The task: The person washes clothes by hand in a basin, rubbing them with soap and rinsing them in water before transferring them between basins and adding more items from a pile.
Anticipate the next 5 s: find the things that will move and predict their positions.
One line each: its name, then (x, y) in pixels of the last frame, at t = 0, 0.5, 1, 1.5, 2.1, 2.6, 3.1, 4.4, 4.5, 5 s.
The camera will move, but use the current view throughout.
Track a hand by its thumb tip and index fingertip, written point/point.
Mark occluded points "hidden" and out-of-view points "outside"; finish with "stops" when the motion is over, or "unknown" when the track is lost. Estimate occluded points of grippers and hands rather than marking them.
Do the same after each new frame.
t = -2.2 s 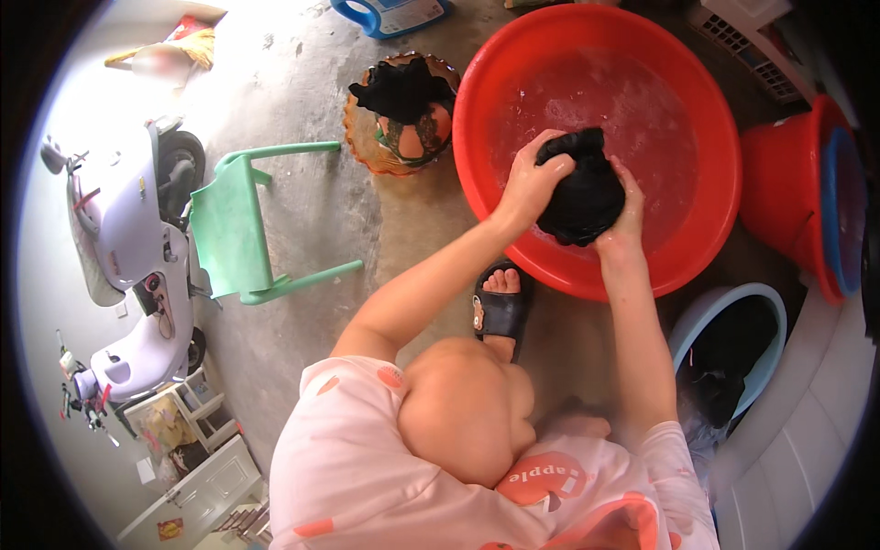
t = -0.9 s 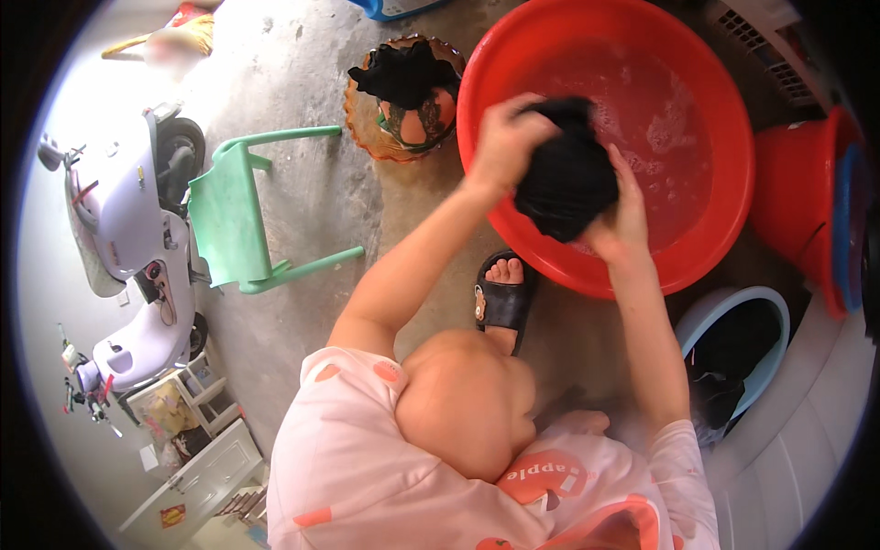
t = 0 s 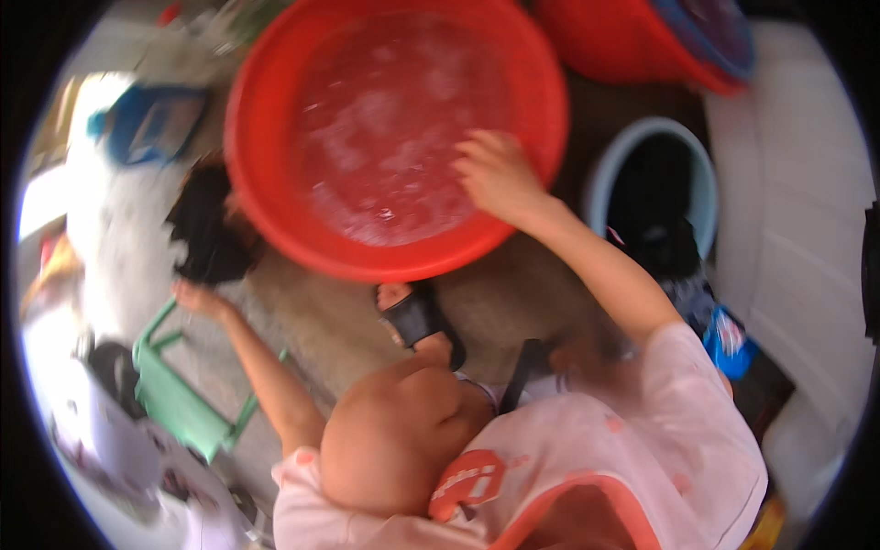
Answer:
black garment with white logo: hidden (672, 358) (672, 358) (672, 358) (672, 358) (762, 386) (717, 260) (407, 92) (411, 93) (393, 103)
black garment with zipper: (656, 220) (656, 220) (656, 220) (722, 215) (663, 206) stops
left hand: (197, 262)/(188, 263) (202, 223)/(185, 215) (322, 120)/(319, 86) (415, 156)/(448, 136) (516, 177)/(546, 179) (561, 196)/(591, 197) (600, 256)/(629, 137) (396, 103)/(381, 75) (387, 101)/(372, 88) (323, 168)/(316, 156)
right hand: (472, 178)/(468, 161) (705, 218)/(711, 195) (660, 299)/(706, 267) (756, 242)/(757, 222) (644, 370)/(684, 356) (768, 442)/(783, 423) (819, 331)/(830, 260) (437, 85)/(444, 52) (453, 78)/(462, 51) (518, 68)/(523, 69)

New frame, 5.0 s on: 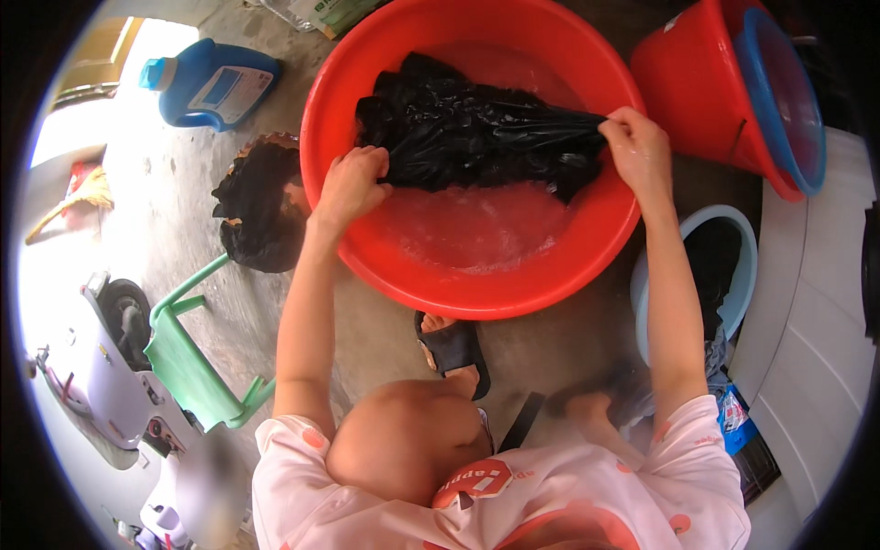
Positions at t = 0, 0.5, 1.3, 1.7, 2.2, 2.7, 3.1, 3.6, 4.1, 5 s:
black garment with white logo: (474, 135) (471, 117) (473, 135) (515, 150) (469, 125) (458, 105) (472, 125) (468, 115) (503, 122) (489, 124)
left hand: (384, 183)/(379, 170) (484, 174)/(479, 119) (434, 152)/(437, 130) (384, 156)/(386, 116) (498, 178)/(494, 143) (448, 152)/(481, 132) (458, 185)/(466, 168) (443, 147)/(455, 131) (394, 89)/(388, 74) (439, 184)/(447, 156)
right hand: (603, 122)/(605, 123) (511, 125)/(533, 90) (559, 190)/(564, 175) (667, 140)/(648, 132) (538, 126)/(549, 96) (524, 149)/(539, 114) (544, 180)/(558, 153) (564, 155)/(560, 146) (674, 108)/(656, 87) (526, 193)/(517, 170)

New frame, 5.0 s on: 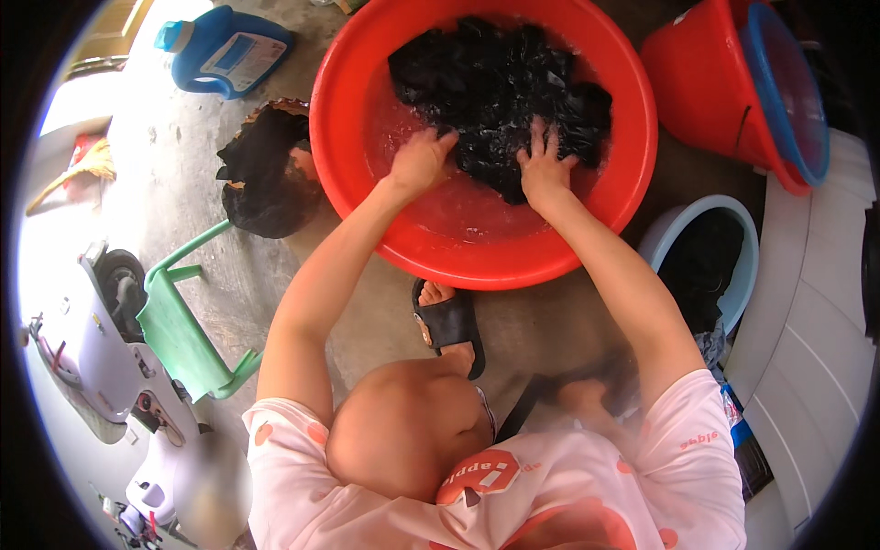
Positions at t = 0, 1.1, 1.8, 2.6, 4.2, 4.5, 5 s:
black garment with white logo: (498, 103) (538, 128) (491, 112) (492, 108) (485, 108) (482, 128) (481, 91)
left hand: (445, 159)/(455, 133) (467, 133)/(481, 116) (453, 174)/(439, 157) (445, 169)/(447, 162) (455, 182)/(453, 159) (429, 208)/(441, 203) (158, 118)/(209, 1)
right hand: (531, 173)/(523, 151) (623, 137)/(623, 134) (529, 182)/(517, 165) (534, 168)/(519, 148) (532, 167)/(529, 145) (557, 193)/(540, 185) (773, 38)/outside

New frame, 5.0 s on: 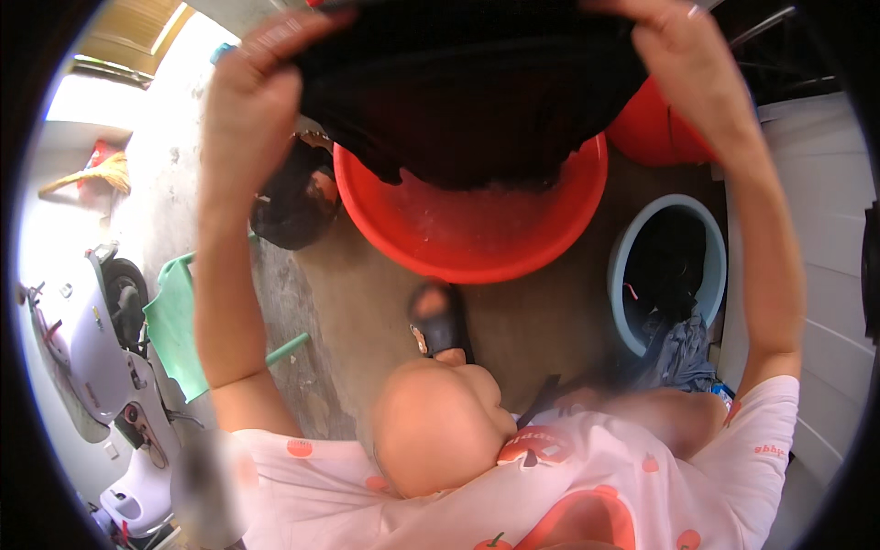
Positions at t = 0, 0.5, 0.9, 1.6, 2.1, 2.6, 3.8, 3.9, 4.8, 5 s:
black garment with white logo: (467, 89) (467, 45) (481, 144) (479, 167) (477, 112) (482, 49) (481, 145) (484, 144) (485, 123) (480, 154)

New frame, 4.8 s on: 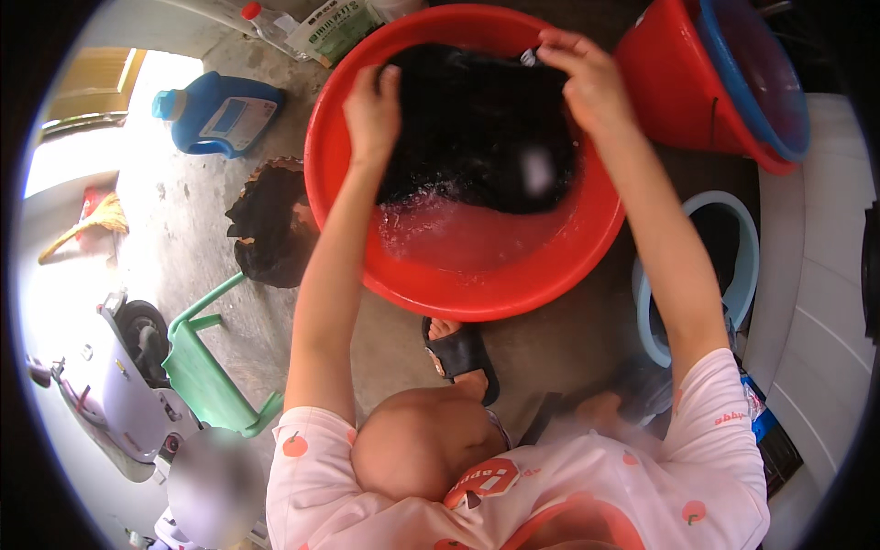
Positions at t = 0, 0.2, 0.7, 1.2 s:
black garment with white logo: (474, 131) (476, 155) (476, 140) (475, 132)
left hand: (397, 71)/(387, 66) (467, 119)/(460, 91) (468, 107)/(462, 71) (355, 69)/(359, 41)
right hand: (540, 57)/(539, 39) (507, 110)/(509, 89) (517, 93)/(509, 80) (546, 134)/(566, 121)

